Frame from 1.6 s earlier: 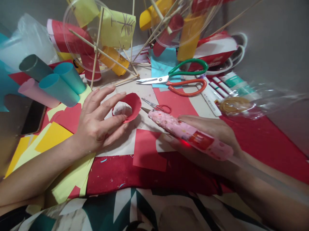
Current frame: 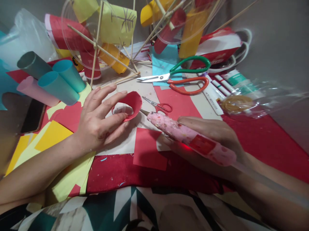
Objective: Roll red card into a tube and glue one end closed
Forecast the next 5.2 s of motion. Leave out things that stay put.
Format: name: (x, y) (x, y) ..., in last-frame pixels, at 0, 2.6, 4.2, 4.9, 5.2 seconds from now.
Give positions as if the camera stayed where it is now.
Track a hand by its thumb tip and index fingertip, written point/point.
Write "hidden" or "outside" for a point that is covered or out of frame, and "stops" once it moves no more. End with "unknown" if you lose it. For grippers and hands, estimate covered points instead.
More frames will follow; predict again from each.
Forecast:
pink hot glue gun: (188, 137) hidden (179, 144) (178, 141) (177, 140)

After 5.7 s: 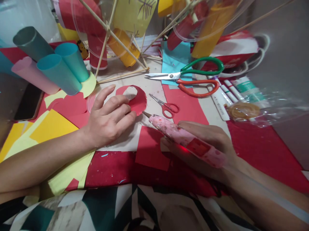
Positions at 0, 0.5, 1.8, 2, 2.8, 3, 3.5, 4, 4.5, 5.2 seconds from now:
red card tube: (132, 100) (133, 100) (133, 98) (133, 97) (137, 98) (137, 98) (137, 99) (137, 98) (140, 97) (138, 96)
pink hot glue gun: (186, 140) (185, 141) (185, 135) (186, 135) (188, 132) (187, 133) (185, 135) (186, 133) (186, 132) (189, 132)
left hand: (135, 113)/(133, 116) (135, 114)/(131, 118) (136, 115)/(134, 118) (136, 115)/(136, 118) (136, 116)/(138, 116) (137, 118)/(139, 117) (137, 117)/(139, 117) (137, 118)/(139, 117) (135, 118)/(136, 116) (133, 113)/(134, 112)
right hand: (163, 138)/(183, 149) (163, 138)/(182, 150) (164, 134)/(175, 145) unknown

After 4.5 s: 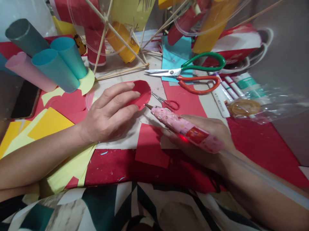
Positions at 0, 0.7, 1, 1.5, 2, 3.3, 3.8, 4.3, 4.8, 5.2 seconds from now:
pink hot glue gun: (186, 129) (189, 129) (201, 133) (194, 132) (190, 131) (189, 135) (189, 133) (191, 130) (188, 134) (189, 130)
left hand: (134, 115)/(136, 113) (132, 110)/(133, 110) (128, 106)/(131, 110) (130, 107)/(131, 111) (130, 107)/(130, 110) (130, 107)/(129, 108) (130, 108)/(130, 109) stops
right hand: (161, 129)/(173, 137) (164, 129)/(171, 134) (170, 131)/(172, 136) (168, 131)/(172, 136) (166, 130)/(178, 138) (168, 134)/(171, 145) (167, 132)/(178, 143) (166, 128)/(174, 137) (166, 133)/(177, 143) (165, 130)/(173, 137)

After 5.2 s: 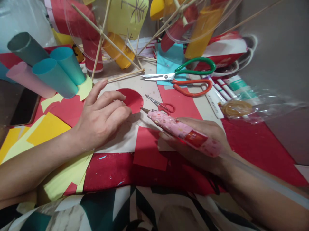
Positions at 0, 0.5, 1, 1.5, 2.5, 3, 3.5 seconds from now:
right hand: (161, 133)/(168, 140) (163, 135)/(171, 143) (159, 133)/(171, 136) (159, 131)/(173, 137) (158, 130)/(165, 134) (159, 131)/(167, 139) (160, 130)/(170, 139)

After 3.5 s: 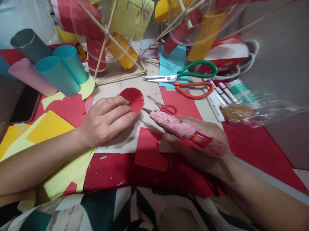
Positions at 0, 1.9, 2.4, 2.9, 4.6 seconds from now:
left hand: (133, 119)/(135, 116) (133, 121)/(136, 117) (134, 120)/(136, 117) (132, 119)/(129, 118) (133, 116)/(130, 119)
right hand: (163, 131)/(172, 141) (162, 133)/(168, 140) (160, 133)/(169, 140) (164, 133)/(159, 125) unknown

